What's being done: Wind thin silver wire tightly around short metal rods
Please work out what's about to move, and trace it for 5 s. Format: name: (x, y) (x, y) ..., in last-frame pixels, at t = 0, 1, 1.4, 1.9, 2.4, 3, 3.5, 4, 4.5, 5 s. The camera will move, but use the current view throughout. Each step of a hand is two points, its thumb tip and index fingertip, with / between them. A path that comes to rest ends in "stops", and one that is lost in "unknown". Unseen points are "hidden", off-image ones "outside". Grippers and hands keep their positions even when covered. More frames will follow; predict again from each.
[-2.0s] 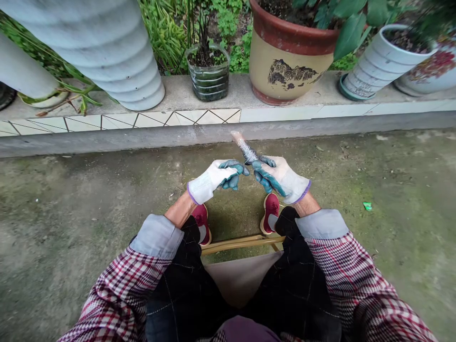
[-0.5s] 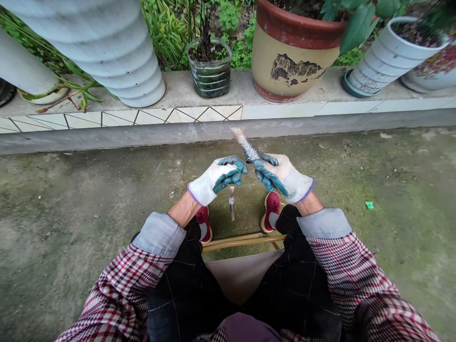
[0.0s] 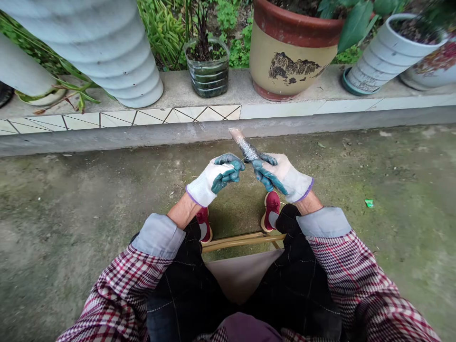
rod with thick coil of silver wire: (252, 154) (249, 182) (259, 152) (244, 190) (249, 177) (266, 144) (266, 143) (268, 135) (235, 210) (253, 151)
thin rod with small wire wrap: hidden hidden (235, 201) (230, 198) (226, 195) (218, 169) (216, 165) (225, 185) stops
left hand: (239, 168)/(236, 167) (238, 182)/(236, 185) (242, 178)/(243, 179) (235, 182)/(233, 182) (233, 187)/(235, 187) (228, 144)/(238, 149) (227, 146)/(234, 143) (235, 162)/(239, 161) (247, 173)/(241, 175) (245, 175)/(241, 167)
right hand: (249, 161)/(251, 166) (252, 188)/(260, 186) (257, 158)/(263, 164) (253, 198)/(258, 198) (253, 185)/(259, 184) (264, 152)/(266, 156) (263, 148)/(263, 153) (264, 143)/(263, 147) (242, 212)/(249, 210) (250, 158)/(254, 161)

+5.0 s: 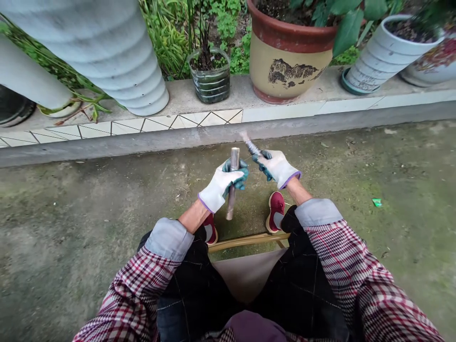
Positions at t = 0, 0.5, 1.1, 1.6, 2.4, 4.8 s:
rod with thick coil of silver wire: (256, 152) (237, 188) (250, 161) (260, 153) (283, 136) hidden
thin rod with small wire wrap: (232, 184) (220, 177) (229, 181) (216, 174) (251, 181) hidden
left hand: (248, 175)/(244, 167) (237, 157)/(230, 160) (242, 163)/(240, 166) (214, 146)/(213, 152) (223, 161)/(220, 148) (243, 183)/(243, 185)
right hand: (253, 158)/(257, 162) (245, 196)/(244, 197) (252, 170)/(256, 170) unknown

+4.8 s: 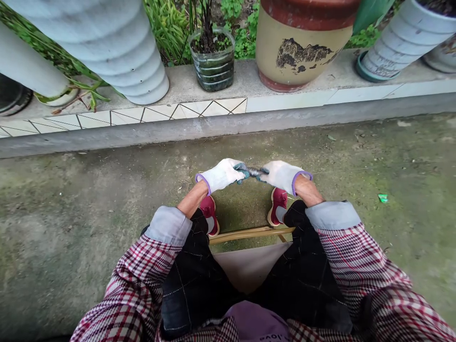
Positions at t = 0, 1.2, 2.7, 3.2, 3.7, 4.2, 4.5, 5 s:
rod with thick coil of silver wire: hidden (257, 171) (263, 148) (252, 183) (258, 172) (260, 148) (259, 146) (256, 141)
thin rod with small wire wrap: hidden (222, 191) hidden (215, 191) (222, 193) (244, 203) (239, 188) (240, 167)
left hand: (247, 177)/(247, 179) (247, 170)/(245, 173) (252, 172)/(252, 173) (247, 175)/(245, 175) (249, 175)/(249, 176) (258, 169)/(254, 167) (255, 165)/(254, 162) (247, 152)/(246, 138)

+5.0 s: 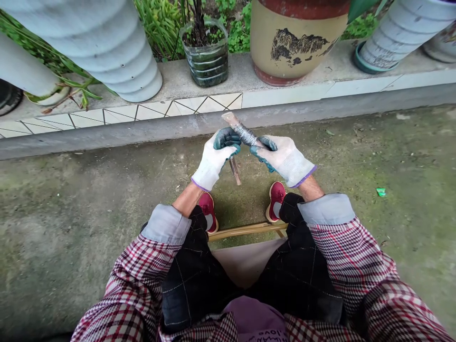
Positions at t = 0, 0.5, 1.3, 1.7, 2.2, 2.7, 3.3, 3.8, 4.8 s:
rod with thick coil of silver wire: (249, 137) (250, 136) (271, 123) (263, 125) (273, 116) (289, 105) (294, 108) (296, 105) (254, 143)
thin rod with small wire wrap: (233, 163) (232, 161) (230, 157) (218, 149) (223, 147) (230, 155) (234, 153) (242, 155) (231, 155)
right hand: (253, 148)/(261, 155) (254, 147)/(262, 154) (268, 131)/(268, 137) (262, 132)/(257, 138) (270, 125)/(263, 131) (288, 115)/(271, 123) (290, 138)/(272, 136) (294, 130)/(276, 137) (255, 162)/(252, 170)

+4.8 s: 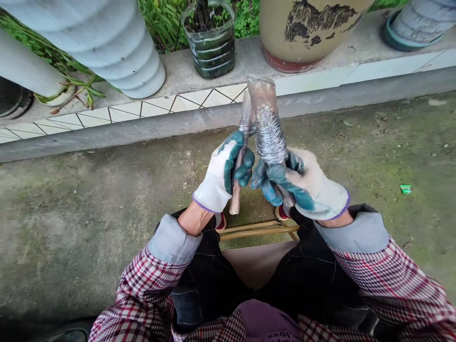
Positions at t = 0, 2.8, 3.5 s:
rod with thick coil of silver wire: (271, 143) outside outside
thin rod with small wire wrap: (241, 154) hidden outside
left hand: (244, 133)/(254, 142) (173, 192)/(163, 176) outside
right hand: (273, 166)/(268, 175) outside outside

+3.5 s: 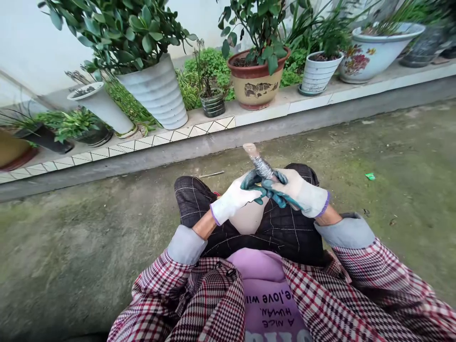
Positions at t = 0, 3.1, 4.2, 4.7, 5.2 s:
rod with thick coil of silver wire: (264, 169) (254, 196) (255, 199) (255, 230) (256, 202)
left hand: (267, 194)/(268, 176) (254, 215)/(256, 212) (254, 213)/(253, 214) (249, 223)/(252, 225) (255, 212)/(255, 210)
right hand: (263, 187)/(266, 185) (262, 204)/(263, 204) (259, 211)/(261, 210) (261, 225)/(257, 218) (260, 209)/(260, 206)

